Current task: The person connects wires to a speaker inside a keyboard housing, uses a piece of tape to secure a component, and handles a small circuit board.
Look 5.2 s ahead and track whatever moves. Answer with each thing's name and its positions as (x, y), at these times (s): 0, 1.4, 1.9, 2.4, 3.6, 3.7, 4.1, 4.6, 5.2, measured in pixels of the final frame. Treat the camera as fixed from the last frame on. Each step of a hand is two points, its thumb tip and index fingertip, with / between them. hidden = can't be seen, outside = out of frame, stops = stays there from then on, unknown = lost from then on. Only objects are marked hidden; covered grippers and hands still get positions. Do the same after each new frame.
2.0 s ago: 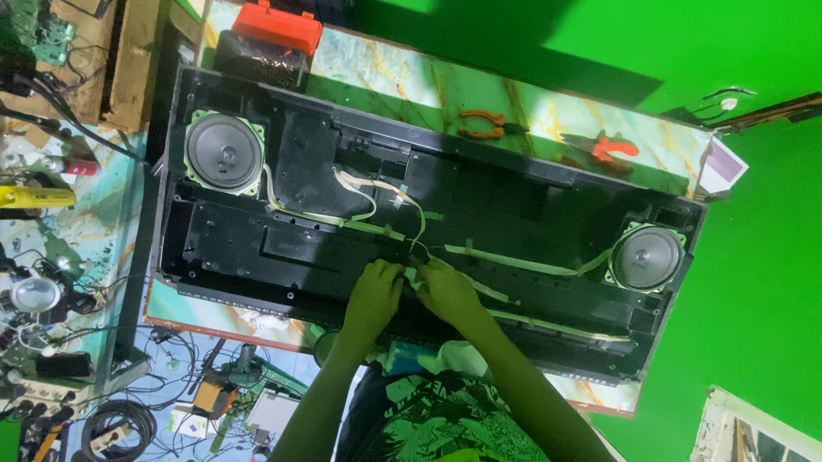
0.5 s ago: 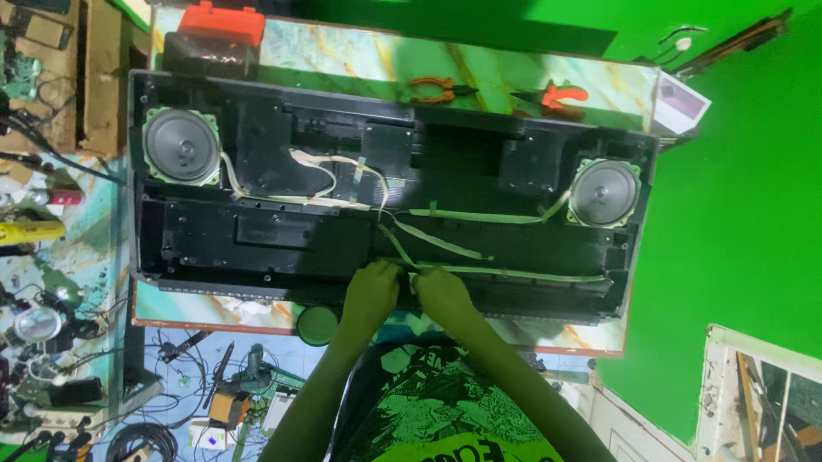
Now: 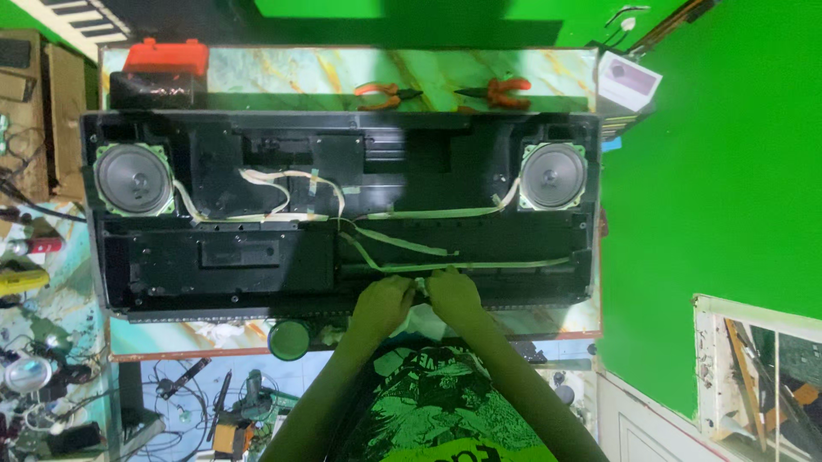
small folded tissue wad: (420, 287) (484, 292) (506, 287) (516, 286) (510, 290) (505, 290) (510, 293) (517, 297) (505, 298)
left hand: (412, 291)/(411, 287) (480, 298)/(482, 283) (505, 294)/(504, 284) (514, 301)/(513, 288) (504, 305)/(501, 293) (502, 305)/(497, 294) (488, 295)/(480, 285) (521, 308)/(519, 293) (507, 300)/(500, 294)
right hand: (435, 297)/(434, 290) (493, 300)/(490, 294) (515, 290)/(510, 288) (531, 301)/(533, 292) (519, 295)/(520, 288) (511, 291)/(513, 290) (497, 296)/(489, 293) (516, 298)/(522, 293) (511, 301)/(507, 297)

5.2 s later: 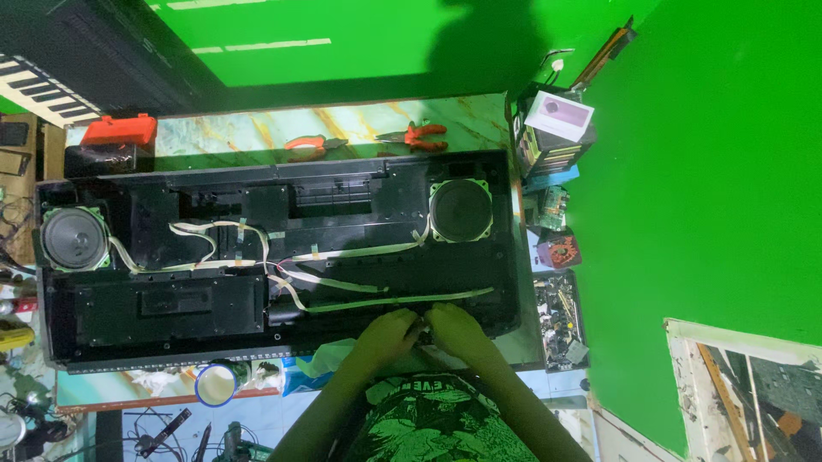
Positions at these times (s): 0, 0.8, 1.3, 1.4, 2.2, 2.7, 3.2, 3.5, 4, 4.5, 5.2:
blue tissue pack: (306, 371) (306, 371) (306, 371) (306, 371) (306, 371) (306, 371) (306, 371) (306, 371) (306, 371) (306, 371) (327, 364)
small folded tissue wad: (425, 327) (416, 328) (404, 328) (398, 331) (376, 360) hidden hidden hidden hidden hidden hidden
left hand: (421, 328)/(417, 323) (413, 323)/(408, 316) (392, 332)/(389, 323) (385, 342)/(384, 333) (348, 388)/(349, 379) (375, 385)/(373, 375) (361, 378)/(358, 377) (361, 381)/(357, 378) (365, 377)/(362, 373) (368, 385)/(368, 372) (317, 378)/(314, 374)
right hand: (434, 330)/(431, 326) (419, 331)/(419, 324) (416, 329)/(406, 321) (410, 330)/(397, 318) (382, 360)/(386, 344) (386, 363)/(391, 366) (400, 352)/(399, 341) (395, 351)/(398, 343) (396, 361)/(385, 346) (396, 369)/(393, 358) (365, 358)/(380, 351)

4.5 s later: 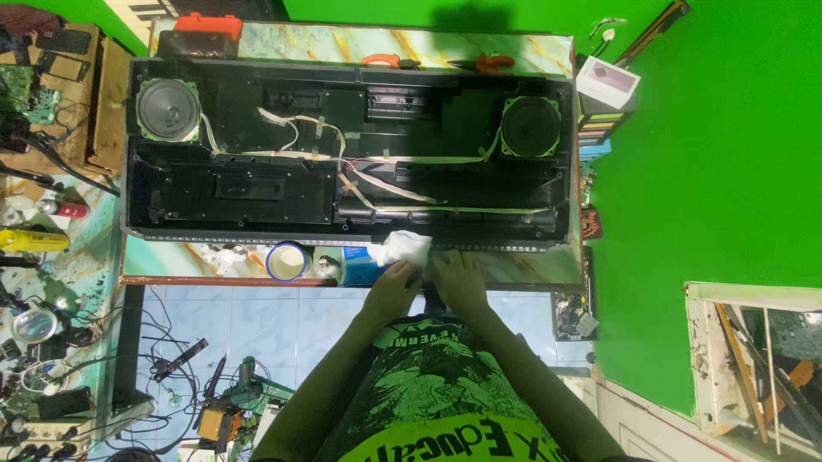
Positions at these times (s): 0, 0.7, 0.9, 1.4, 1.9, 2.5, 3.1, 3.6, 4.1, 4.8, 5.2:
blue tissue pack: (366, 264) (384, 257) (381, 262) (386, 270) (400, 272) (406, 273) (420, 264) (456, 237) (448, 158) (413, 25) (411, 25)
left hand: (419, 282)/(419, 272) (375, 265)/(373, 262) (360, 270)/(354, 261) (366, 272)/(358, 261) (387, 283)/(378, 264) (375, 268)/(356, 250) (385, 261)/(372, 247) (423, 235)/(418, 227) (418, 150)/(409, 136) (373, 21)/outside (378, 22)/(376, 4)
right hand: (440, 278)/(440, 266) (416, 259)/(428, 258) (407, 264)/(420, 262) (416, 272)/(421, 265) (430, 270)/(430, 269) (456, 277)/(450, 266) (478, 265)/(479, 247) (482, 241)/(496, 222) (493, 160)/(498, 154) (460, 27)/(465, 21) (453, 27)/(457, 22)

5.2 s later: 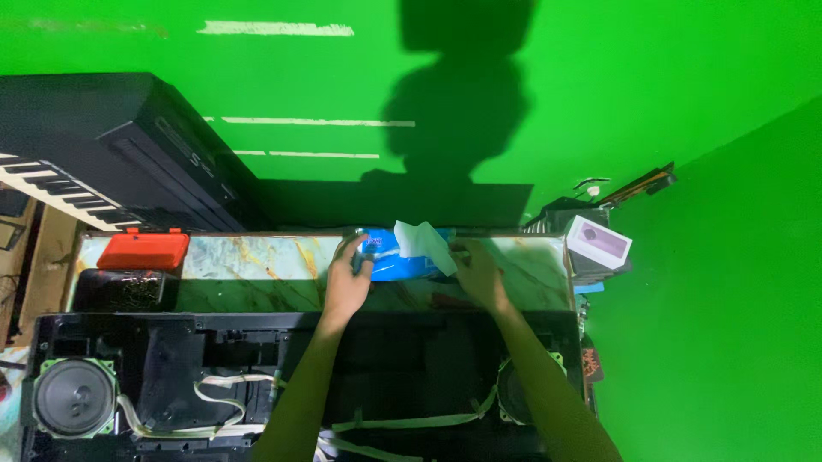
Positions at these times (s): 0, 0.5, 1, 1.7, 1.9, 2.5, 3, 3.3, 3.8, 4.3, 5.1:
blue tissue pack: (403, 254) (404, 252) (399, 237) stops
left hand: (367, 261)/(365, 238) (390, 264)/(376, 249) (401, 274)/(389, 255) (424, 359)/(416, 329) (435, 425)/(428, 389) outside outside outside outside outside outside
right hand: (451, 255)/(454, 244) (445, 263)/(448, 244) (446, 269)/(450, 250) (458, 356)/(460, 327) (460, 414)/(465, 383) outside outside outside outside outside outside

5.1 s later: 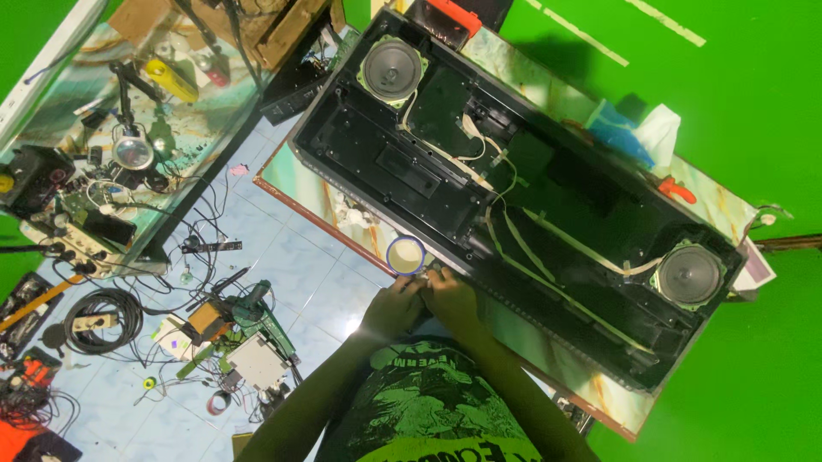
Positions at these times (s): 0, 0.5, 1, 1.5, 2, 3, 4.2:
small folded tissue wad: (415, 267) (405, 249) hidden hidden hidden hidden hidden
bunch of crumpled dirty tissues: (358, 221) (358, 221) (328, 193) (319, 182) (318, 192) (323, 197) (329, 171)
left hand: (416, 302)/(421, 284) (398, 276)/(397, 257) (325, 214)/(318, 196) (313, 196)/(307, 171) (309, 202)/(312, 177) (319, 207)/(320, 181) (331, 188)/(334, 162)
right hand: (425, 288)/(431, 280) (402, 261)/(410, 245) (332, 205)/(337, 194) (331, 206)/(326, 191) (334, 211)/(334, 204) (329, 216)/(328, 202) (336, 193)/(337, 175)

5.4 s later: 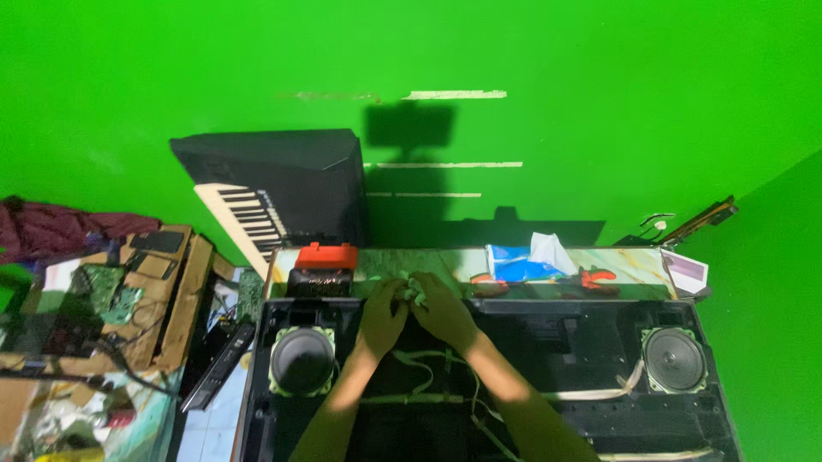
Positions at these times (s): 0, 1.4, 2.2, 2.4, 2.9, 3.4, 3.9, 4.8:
bunch of crumpled dirty tissues: (411, 291) (406, 275) (418, 268) stops
left hand: (404, 302)/(405, 282) (405, 282)/(404, 270) outside/(416, 452) outside outside outside outside outside
right hand: (411, 299)/(413, 273) (410, 283)/(407, 261) outside/(451, 430) outside outside outside outside outside

